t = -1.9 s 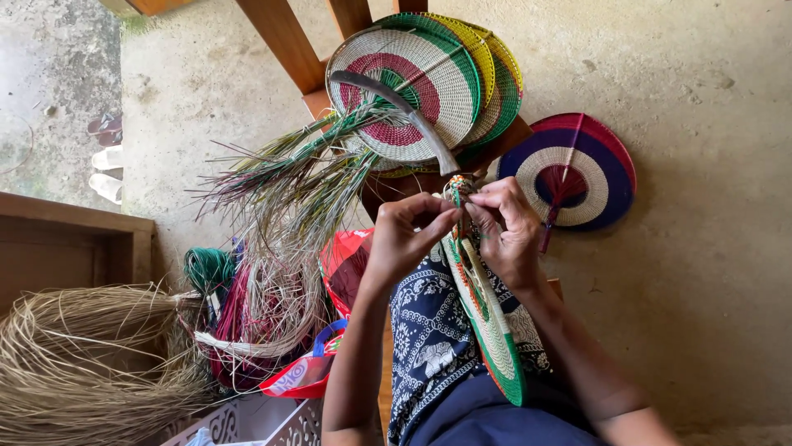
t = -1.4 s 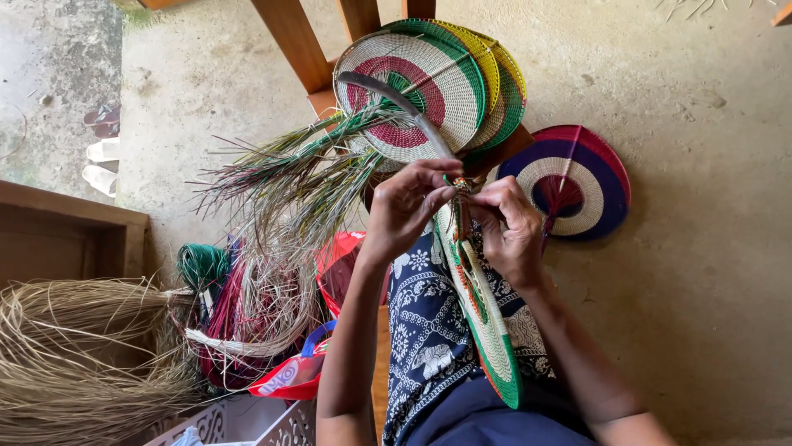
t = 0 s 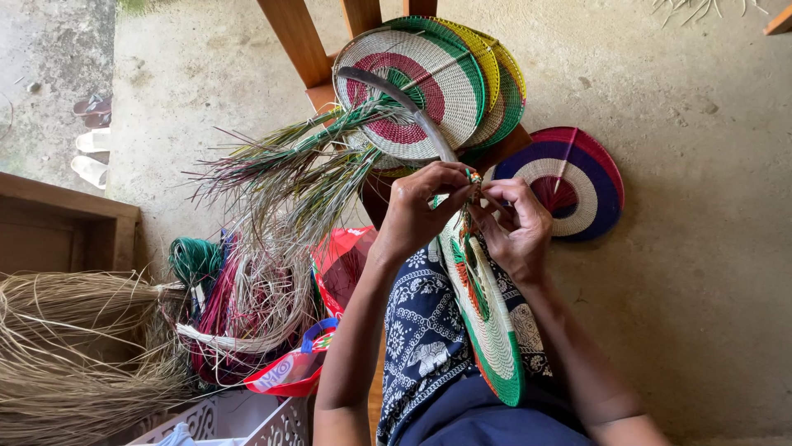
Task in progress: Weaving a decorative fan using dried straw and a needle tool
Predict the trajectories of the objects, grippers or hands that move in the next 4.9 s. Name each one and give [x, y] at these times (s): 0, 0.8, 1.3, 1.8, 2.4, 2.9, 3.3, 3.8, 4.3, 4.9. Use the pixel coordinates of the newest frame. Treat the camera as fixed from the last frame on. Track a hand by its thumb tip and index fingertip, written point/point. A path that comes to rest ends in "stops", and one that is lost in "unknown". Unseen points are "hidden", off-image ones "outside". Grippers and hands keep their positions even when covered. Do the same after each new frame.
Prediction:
left hand: [470, 189]/[467, 186] [474, 191]/[469, 188] [474, 194]/[467, 183] [478, 187]/[473, 185] [471, 191]/[466, 189] [444, 189]/[445, 198] [465, 223]/[454, 219] [449, 192]/[440, 191] [447, 193]/[438, 193] [453, 194]/[444, 194]
right hand: [466, 201]/[483, 195] [476, 203]/[481, 210] [490, 228]/[486, 228] [495, 207]/[486, 192] [488, 204]/[484, 198] [466, 200]/[466, 200] [463, 201]/[463, 199] [463, 198]/[461, 202] [461, 205]/[459, 207] [462, 211]/[466, 209]

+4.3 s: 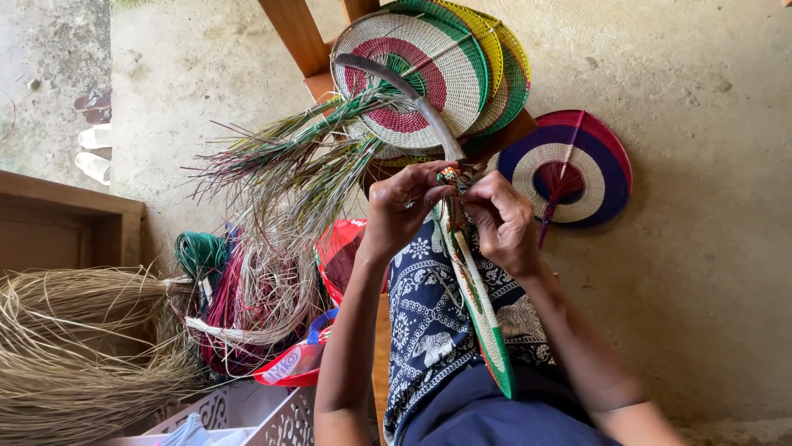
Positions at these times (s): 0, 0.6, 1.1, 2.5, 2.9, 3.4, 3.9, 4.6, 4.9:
green, cream and orange woven fan: [471, 290] [475, 289] [483, 292] [425, 199] [448, 204] [459, 262] [450, 286] [440, 283] [437, 280]
left hand: [448, 187]/[438, 187] [454, 188]/[445, 188] [476, 195]/[468, 192] [400, 104]/[373, 65] [352, 101]/[351, 67] [415, 142]/[428, 113] [405, 162]/[412, 150] [384, 163]/[393, 155] [385, 160]/[392, 152]
right hand: [463, 199]/[461, 201] [464, 205]/[468, 202] [466, 199]/[482, 191] [503, 210]/[503, 212] [597, 220]/[598, 221] [511, 223]/[505, 226] [456, 197]/[440, 184] [410, 183]/[399, 172] [405, 181]/[394, 170]

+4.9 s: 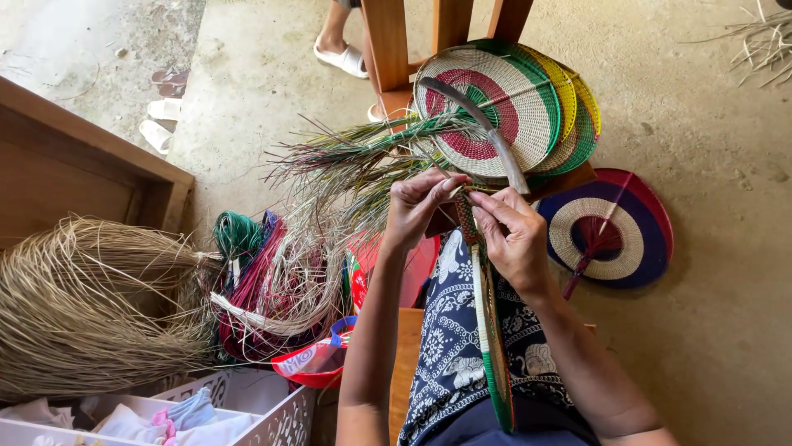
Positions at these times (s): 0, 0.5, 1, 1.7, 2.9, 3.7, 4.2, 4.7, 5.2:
thin needle tool: hidden [480, 187] [484, 186] [480, 188] [484, 188] [499, 193] [499, 196] [499, 195] hidden
left hand: [454, 184]/[462, 177] [460, 186]/[467, 180] [469, 196]/[467, 202] [484, 224]/[474, 224] [465, 195]/[461, 192] [480, 200]/[472, 176] [473, 201]/[476, 195] stops
right hand: [474, 206]/[466, 195] [474, 202]/[469, 195] [477, 198]/[476, 191] [478, 200]/[477, 195] [472, 214]/[483, 199] [478, 243]/[485, 251] [506, 231]/[489, 229] [494, 219]/[484, 205] [486, 215]/[482, 208]

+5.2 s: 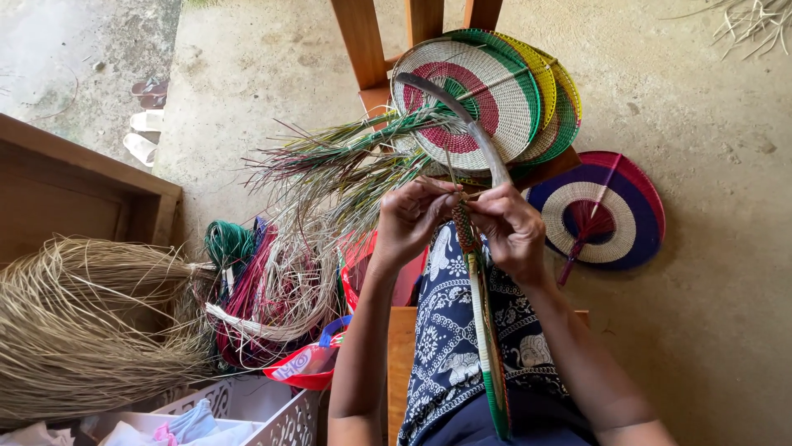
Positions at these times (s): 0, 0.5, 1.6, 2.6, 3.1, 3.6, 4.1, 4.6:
left hand: [453, 197]/[454, 193] [447, 187]/[452, 185] [452, 191]/[444, 192] [468, 195]/[458, 195] [463, 198]/[446, 177] [452, 201]/[456, 186] stops

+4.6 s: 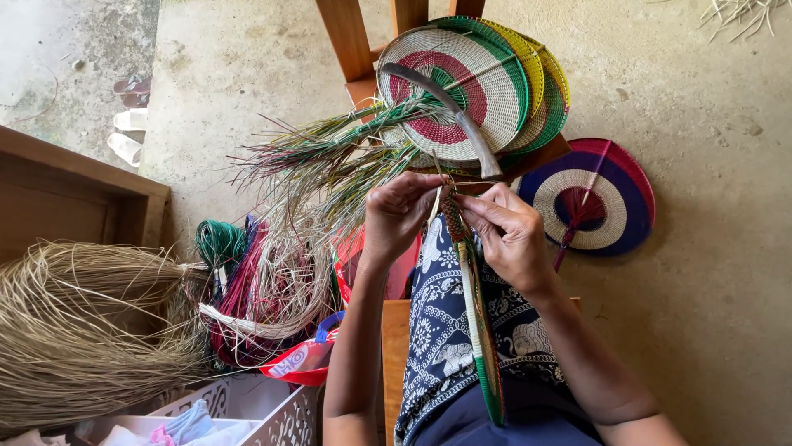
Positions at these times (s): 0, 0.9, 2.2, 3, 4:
green, cream and orange woven fan: [474, 305] [468, 306] [468, 305] [479, 303] [510, 290]
thin needle tool: [470, 183] [447, 184] [443, 185] [474, 181] [515, 176]
left hand: [442, 193]/[442, 181] [426, 194]/[418, 199] [421, 196]/[419, 195] [462, 197]/[455, 199] [499, 174]/[500, 168]
right hand: [464, 210]/[452, 200] [448, 204]/[446, 200] [445, 206]/[445, 205] [457, 207]/[468, 208] [527, 205]/[518, 187]

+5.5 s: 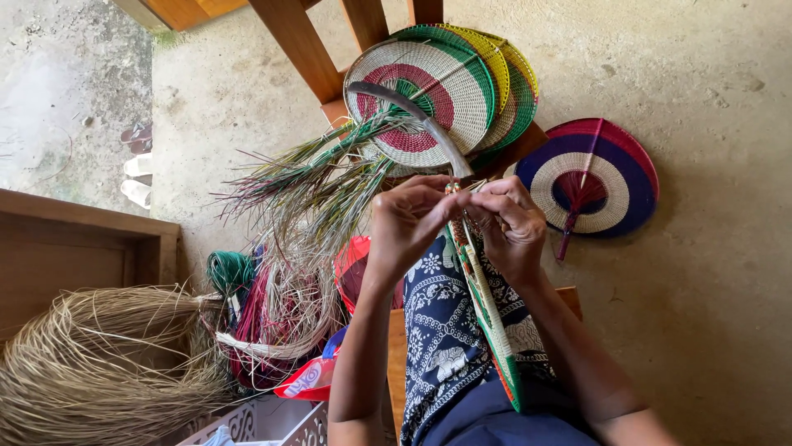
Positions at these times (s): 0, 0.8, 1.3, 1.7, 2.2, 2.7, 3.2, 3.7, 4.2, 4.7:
left hand: [464, 197]/[457, 205] [451, 181]/[441, 185] [453, 181]/[443, 186] [456, 190]/[449, 194] [465, 200]/[449, 210] [460, 202]/[453, 186] [459, 195]/[459, 190] [459, 195]/[460, 191] [455, 196]/[455, 190] [459, 220]/[457, 221]
right hand: [465, 201]/[464, 196] [464, 203]/[460, 199] [464, 204]/[459, 200] [461, 212]/[463, 203] [460, 201]/[467, 198] [472, 238]/[477, 243] [491, 217]/[475, 203] [478, 212]/[465, 202] [469, 206]/[463, 201] [461, 205]/[458, 202]

